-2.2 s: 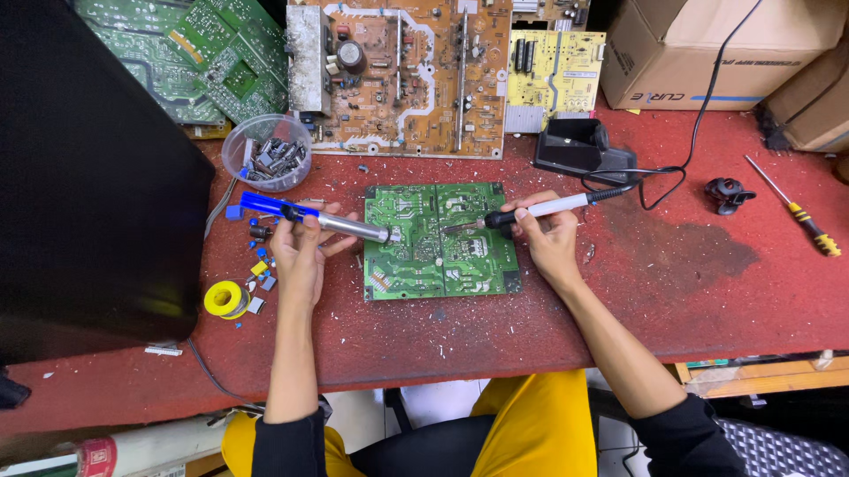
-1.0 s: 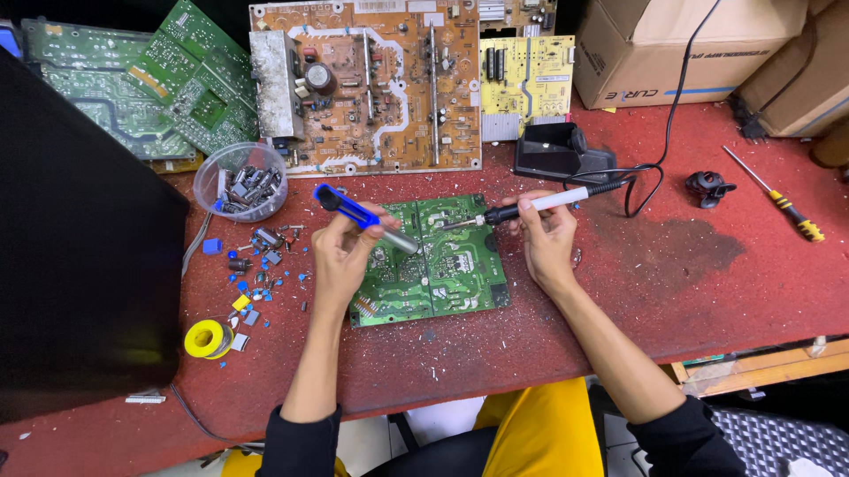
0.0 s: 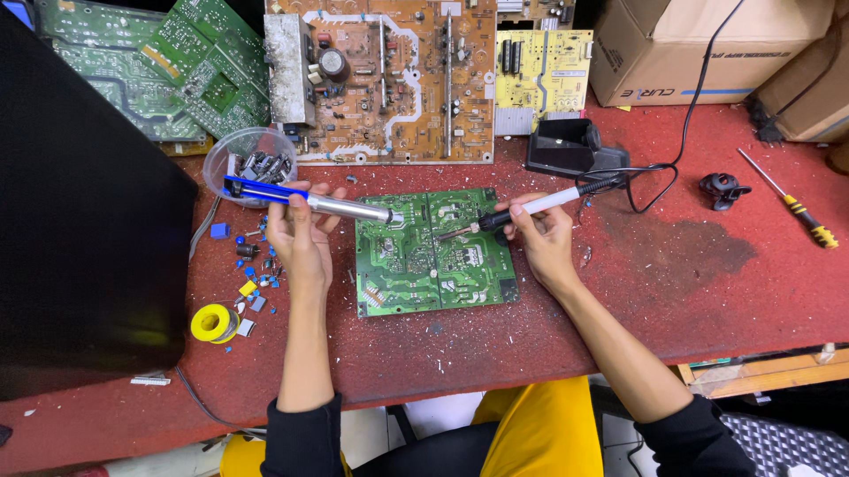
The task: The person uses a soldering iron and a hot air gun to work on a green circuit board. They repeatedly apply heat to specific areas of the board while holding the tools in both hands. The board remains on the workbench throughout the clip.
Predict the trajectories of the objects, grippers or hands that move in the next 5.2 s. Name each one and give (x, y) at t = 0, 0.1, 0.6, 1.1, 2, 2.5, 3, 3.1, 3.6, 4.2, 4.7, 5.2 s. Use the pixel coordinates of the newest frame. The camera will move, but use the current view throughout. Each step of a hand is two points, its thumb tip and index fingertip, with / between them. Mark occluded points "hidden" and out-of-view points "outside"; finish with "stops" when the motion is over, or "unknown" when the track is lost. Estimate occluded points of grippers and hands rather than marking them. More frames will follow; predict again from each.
blue and silver desoldering pump: (310, 201) (312, 203) (318, 204) (321, 204) (319, 204) (320, 204) (286, 212) (283, 218) (275, 240) (276, 217) (274, 214) (283, 204)
left hand: (294, 196)/(308, 187) (295, 197)/(309, 188) (303, 196)/(316, 188) (305, 197)/(319, 189) (302, 197)/(319, 189) (304, 198)/(318, 189) (255, 207)/(264, 191) (249, 214)/(257, 201) (195, 232)/(252, 250) (232, 216)/(250, 210) (236, 205)/(244, 182) (261, 202)/(259, 195)

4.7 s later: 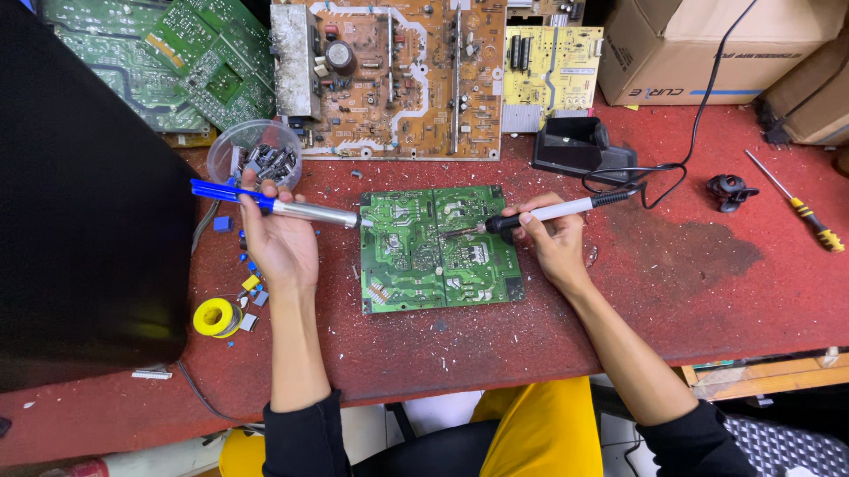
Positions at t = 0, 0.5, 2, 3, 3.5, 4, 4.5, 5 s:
blue and silver desoldering pump: (280, 207) (289, 197) (305, 198) stops
left hand: (242, 197)/(250, 174) (268, 194)/(266, 187) (288, 193)/(286, 185) stops

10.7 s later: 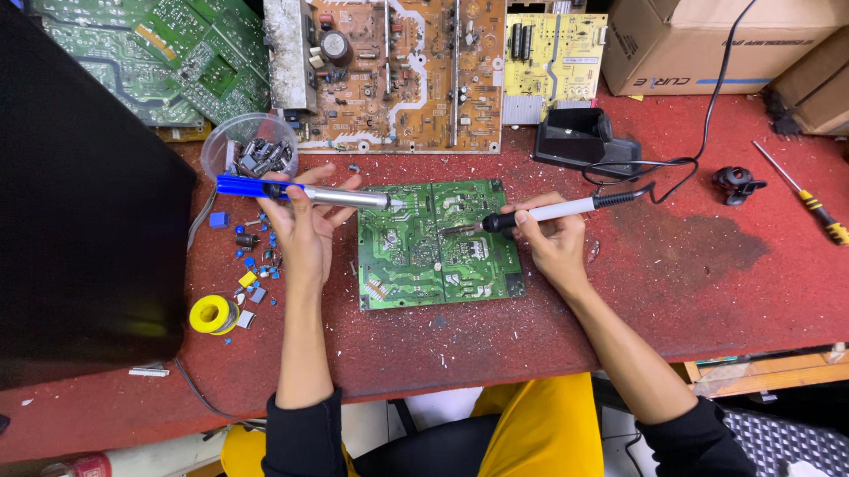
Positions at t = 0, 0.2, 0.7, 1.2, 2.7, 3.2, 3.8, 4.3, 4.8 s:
blue and silver desoldering pump: (306, 193) (304, 194) (331, 239) (322, 218) (323, 234) (333, 241) (299, 220) (289, 199) (289, 202)
white and black soldering iron: (531, 215) (531, 215) (573, 195) (569, 198) (531, 210) (538, 206) (522, 217) (518, 231) (521, 224)
green rectangular circuit board: (438, 244) (438, 244) (439, 243) (443, 235) (435, 244) (441, 247) (460, 250) stops
left hand: (289, 188)/(288, 180) (283, 187)/(285, 178) (370, 223)/(344, 229) (370, 210)/(335, 213) (365, 229)/(339, 225) (375, 238)/(353, 232) (307, 184)/(310, 195) (271, 186)/(284, 174) (268, 186)/(286, 177)
right hand: (516, 211)/(519, 210) (517, 210)/(518, 209) (565, 185)/(564, 185) (565, 189)/(561, 189) (522, 208)/(522, 205) (531, 204)/(527, 199) (513, 215)/(511, 209) (503, 230)/(504, 226) (509, 221)/(508, 219)

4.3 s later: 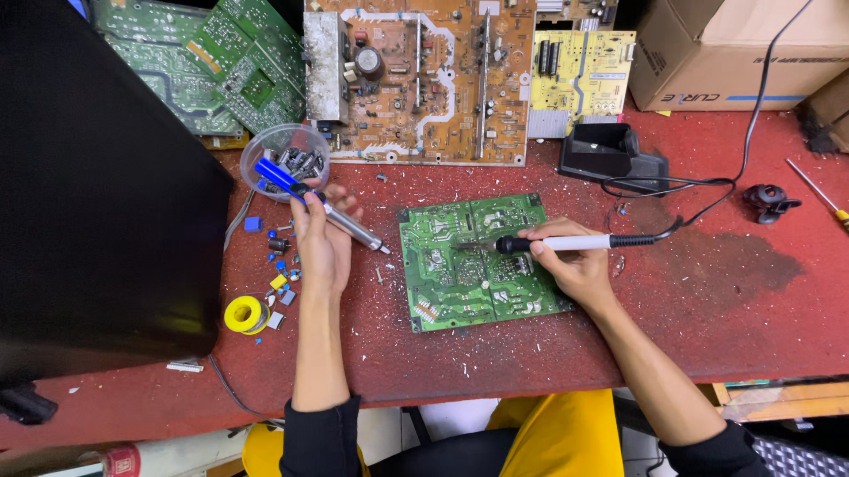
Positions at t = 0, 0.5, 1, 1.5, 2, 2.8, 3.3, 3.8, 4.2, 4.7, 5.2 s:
blue and silver desoldering pump: (322, 207) (323, 210) (368, 206) (382, 210) (387, 212) (413, 215) (372, 202) (305, 235) (309, 216) (316, 209) (348, 206)
white and black soldering iron: (544, 244) (547, 237) (548, 234) (546, 239) (547, 236) (574, 219) (575, 217) (577, 219) (572, 220) (557, 225) (541, 234)
left hand: (307, 194)/(319, 183) (304, 194)/(321, 185) (361, 200)/(363, 178) (378, 208)/(382, 186) (384, 209)/(389, 188) (418, 218)/(415, 181) (370, 193)/(371, 180) (224, 234)/(293, 250) (270, 210)/(295, 212) (290, 200)/(304, 191) (333, 201)/(341, 194)
right hand: (529, 242)/(530, 238) (535, 234)/(534, 232) (539, 232)/(537, 228) (537, 236)/(535, 234) (539, 233)/(537, 232) (564, 213)/(561, 211) (564, 210)/(563, 207) (567, 212)/(566, 210) (563, 216)/(561, 211) (547, 220)/(545, 216) (531, 234)/(530, 225)

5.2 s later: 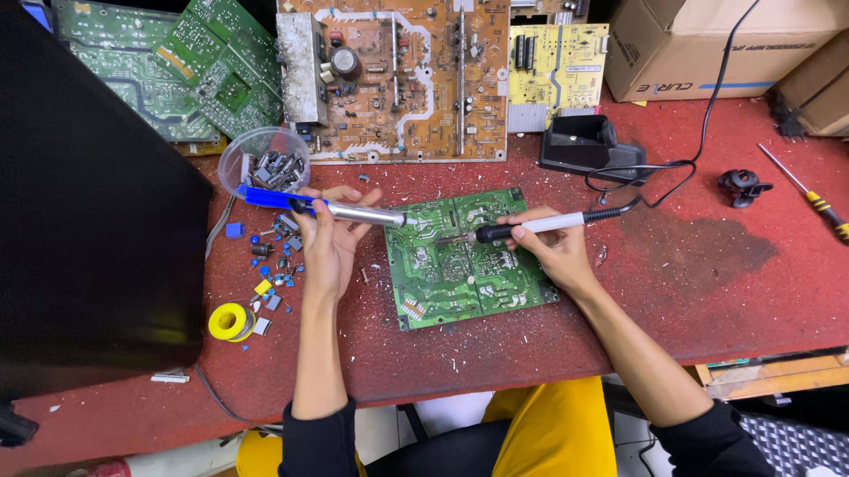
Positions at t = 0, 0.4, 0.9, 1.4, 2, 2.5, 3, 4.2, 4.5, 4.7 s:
blue and silver desoldering pump: (328, 208) (337, 208) (341, 208) (346, 212) (353, 213) (360, 215) (365, 215) (325, 206) (307, 230) (300, 239)
left hand: (312, 203)/(321, 196) (324, 204)/(329, 196) (329, 202)/(334, 191) (345, 207)/(344, 196) (354, 210)/(352, 197) (366, 212)/(361, 199) (367, 216)/(367, 203) (325, 199)/(333, 196) (228, 222)/(297, 227) (219, 226)/(285, 248)

